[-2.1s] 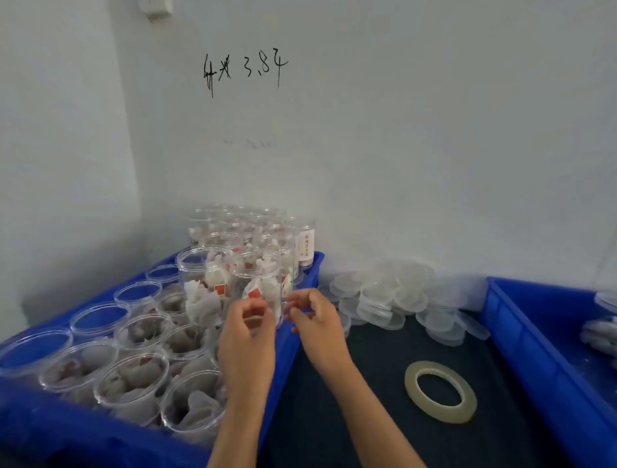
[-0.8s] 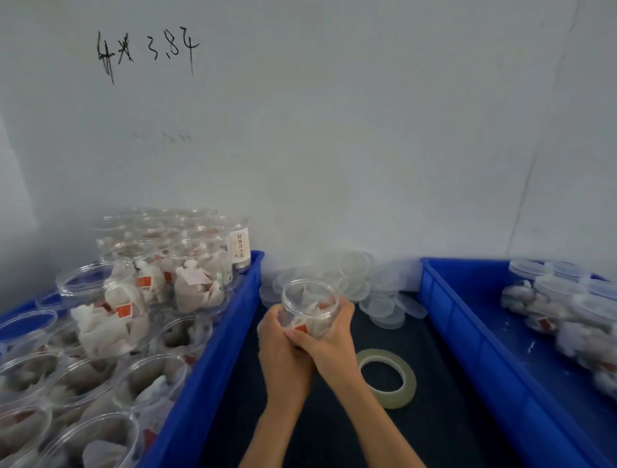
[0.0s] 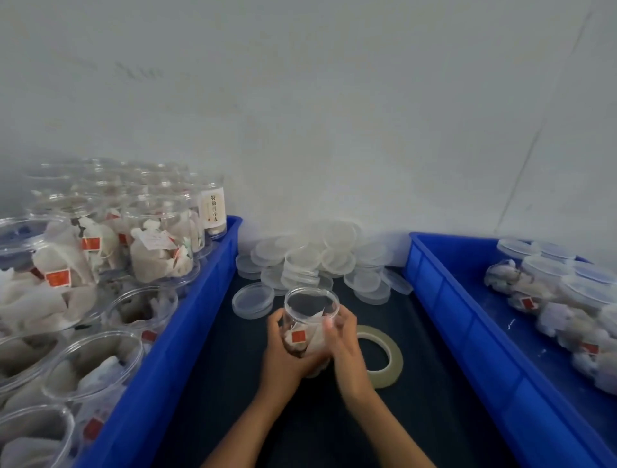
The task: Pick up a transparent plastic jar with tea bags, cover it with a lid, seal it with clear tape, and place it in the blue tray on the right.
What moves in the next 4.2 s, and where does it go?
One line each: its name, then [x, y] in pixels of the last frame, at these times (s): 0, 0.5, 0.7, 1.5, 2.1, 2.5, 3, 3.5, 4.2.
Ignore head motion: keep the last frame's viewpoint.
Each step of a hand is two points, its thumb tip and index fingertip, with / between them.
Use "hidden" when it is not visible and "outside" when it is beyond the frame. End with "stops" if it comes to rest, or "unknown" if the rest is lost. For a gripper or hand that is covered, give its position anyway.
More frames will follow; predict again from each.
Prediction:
clear plastic jar with tea bags: [309, 329] [304, 325] [304, 322] [304, 325] [307, 322] [295, 325] [315, 335] [310, 335] [311, 345]
translucent round plastic lid: [366, 281] [365, 279] [363, 277] [358, 280] [364, 279] [344, 315] [336, 315] [345, 318] [338, 320]
left hand: [329, 353]/[294, 309] [326, 349]/[292, 305] [326, 346]/[292, 302] [326, 350]/[290, 302] [327, 350]/[295, 302] [313, 353]/[279, 296] [327, 374]/[306, 303] [317, 361]/[289, 307] [292, 320]/[321, 348]
right hand: [312, 321]/[323, 306] [351, 287]/[375, 268] [345, 287]/[374, 268] [341, 288]/[368, 271] [350, 286]/[384, 267] [332, 346]/[348, 295] [329, 326]/[329, 293] [330, 319]/[339, 297] [332, 326]/[324, 292]

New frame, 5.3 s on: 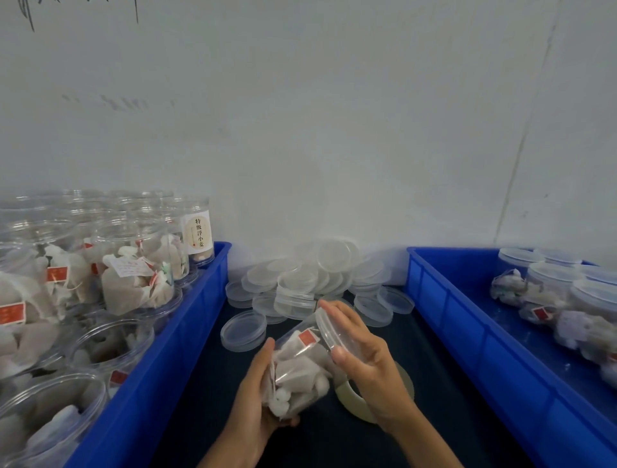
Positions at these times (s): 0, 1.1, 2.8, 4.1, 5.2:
clear plastic jar with tea bags: [307, 365] [323, 358] [290, 363] stops
translucent round plastic lid: [337, 337] [353, 341] [290, 333] stops
roll of clear yellowish tape: [375, 390] [375, 390] [356, 373] [362, 373] [364, 385]
left hand: [277, 344]/[309, 355] [338, 418]/[305, 326] [337, 379]/[333, 339] [340, 387]/[346, 382] [316, 378]/[324, 385]
right hand: [320, 353]/[315, 305] [333, 324]/[332, 294] [340, 378]/[340, 392] [336, 390]/[336, 379] [336, 389]/[329, 387]

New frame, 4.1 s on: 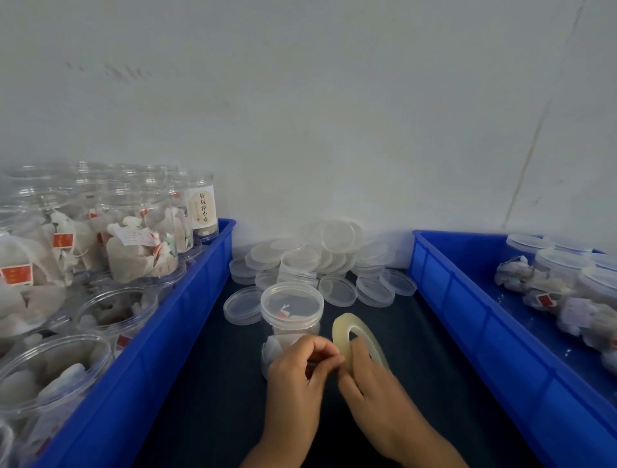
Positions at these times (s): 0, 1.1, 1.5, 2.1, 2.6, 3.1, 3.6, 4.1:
clear plastic jar with tea bags: [291, 333] [291, 333] [291, 333] [296, 343] [313, 365] stops
translucent round plastic lid: [292, 303] [292, 303] [292, 303] [297, 309] [315, 318] [323, 319] [314, 317] [318, 319]
roll of clear yellowish tape: [361, 349] [363, 363] [372, 358] [372, 344] [371, 333] [377, 327] [366, 330] [367, 328]
left hand: [338, 360]/[344, 355] [316, 351]/[322, 357] [324, 346]/[317, 348] [328, 347]/[279, 283] [325, 342]/[296, 285] [344, 351]/[317, 303] [341, 347]/[309, 303] [337, 335]/[313, 305]
right hand: [334, 363]/[335, 353] [334, 362]/[327, 360] [351, 358]/[356, 385] [353, 336]/[334, 327] [346, 335]/[348, 355] [340, 324]/[341, 345] [339, 323]/[331, 348] [331, 327]/[327, 343]

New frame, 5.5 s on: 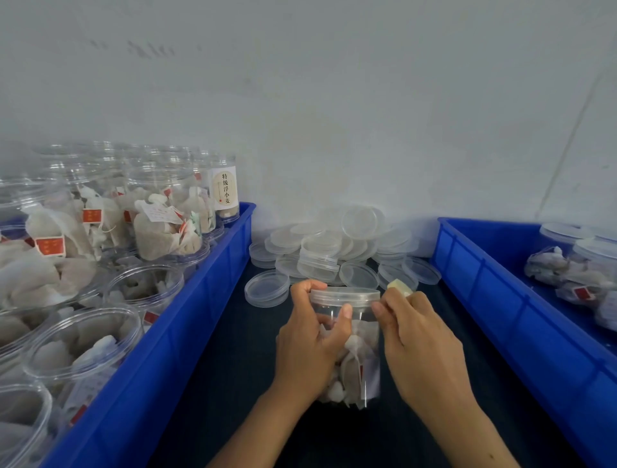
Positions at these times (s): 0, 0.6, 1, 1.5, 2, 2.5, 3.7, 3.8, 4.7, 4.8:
clear plastic jar with tea bags: [346, 347] [347, 346] [335, 347] [326, 354] [333, 349] [328, 343] [328, 356] [328, 357] [326, 349] [325, 348]
translucent round plastic lid: [345, 296] [346, 296] [334, 297] [333, 306] [343, 302] [337, 297] [333, 306] [334, 307] [333, 301] [330, 299]
roll of clear yellowish tape: [407, 309] [401, 306] [420, 320] [412, 317] [408, 324] [401, 324] [424, 315] [423, 316] [402, 316] [405, 318]
left hand: [350, 312]/[330, 291] [353, 310]/[338, 288] [354, 314]/[324, 287] [339, 327]/[316, 291] [334, 301]/[326, 272] [369, 322]/[327, 279] [349, 325]/[324, 291] [344, 324]/[323, 289] [357, 310]/[327, 283] [355, 308]/[326, 283]
right hand: [377, 302]/[378, 313] [377, 309]/[377, 319] [375, 316]/[366, 313] [372, 324]/[372, 326] [376, 316]/[373, 333] [371, 312]/[365, 329] [379, 317]/[392, 340] [376, 319]/[386, 341] [369, 323]/[362, 336] [372, 323]/[365, 332]

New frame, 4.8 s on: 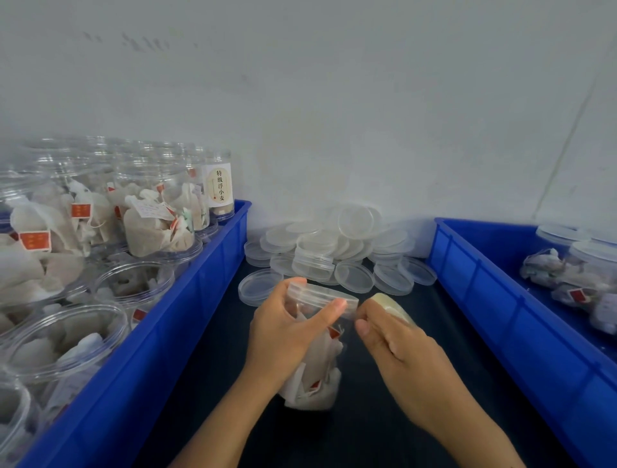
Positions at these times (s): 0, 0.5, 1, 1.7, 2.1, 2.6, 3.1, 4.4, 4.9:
clear plastic jar with tea bags: [316, 348] [314, 351] [319, 357] [327, 356] [321, 354] [308, 345] [320, 358] [303, 348] [316, 359]
translucent round plastic lid: [323, 298] [325, 301] [331, 306] [340, 306] [329, 303] [318, 296] [333, 307] [309, 298] [323, 307]
roll of clear yellowish tape: [398, 318] [403, 338] [404, 335] hidden hidden [394, 323] [397, 330] [379, 334] [394, 326]
left hand: [347, 307]/[319, 282] [340, 320]/[321, 285] [337, 324]/[319, 285] [337, 302]/[316, 264] [365, 317]/[324, 297] [343, 316]/[312, 289] [341, 333]/[316, 289] [336, 321]/[303, 278] [338, 338]/[318, 288]
right hand: [364, 323]/[357, 332] [378, 323]/[360, 288] [378, 328]/[349, 285] [368, 317]/[359, 272] [360, 320]/[354, 268] [376, 312]/[361, 288] [371, 313]/[357, 272] [355, 319]/[361, 293] [365, 320]/[359, 280]

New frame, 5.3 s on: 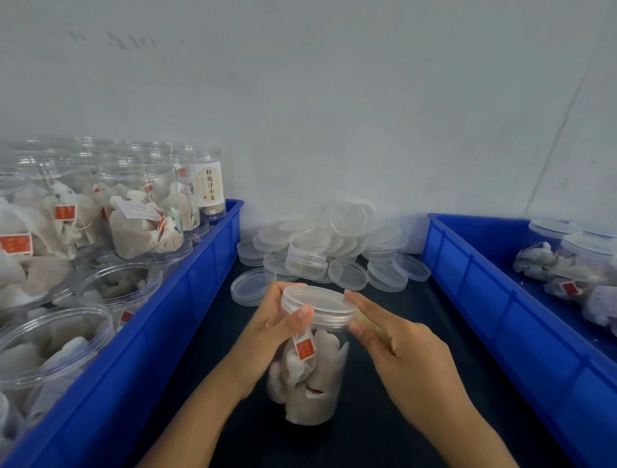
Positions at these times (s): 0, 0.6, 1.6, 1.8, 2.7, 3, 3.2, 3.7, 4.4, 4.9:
clear plastic jar with tea bags: [311, 355] [301, 342] [302, 349] [305, 345] [299, 341] [296, 346] [301, 357] [307, 362] [312, 354] [304, 341]
translucent round plastic lid: [319, 303] [299, 296] [309, 302] [314, 298] [302, 295] [300, 299] [306, 303] [315, 307] [326, 297] [324, 292]
roll of clear yellowish tape: [382, 330] [384, 327] [380, 312] [378, 315] [377, 316] [385, 316] [387, 314] [385, 321] stops
left hand: [323, 312]/[312, 293] [329, 329]/[293, 277] [319, 351]/[300, 287] [322, 333]/[308, 284] [343, 330]/[300, 264] [321, 332]/[301, 269] [317, 327]/[306, 277] [329, 327]/[319, 286] [367, 312]/[326, 269] [356, 315]/[327, 262]
right hand: [345, 321]/[338, 281] [336, 321]/[334, 273] [339, 320]/[332, 282] [340, 320]/[333, 282] [347, 317]/[336, 276] [344, 314]/[348, 261] [350, 318]/[340, 269] [353, 313]/[337, 280] [358, 311]/[347, 278] [357, 311]/[355, 320]

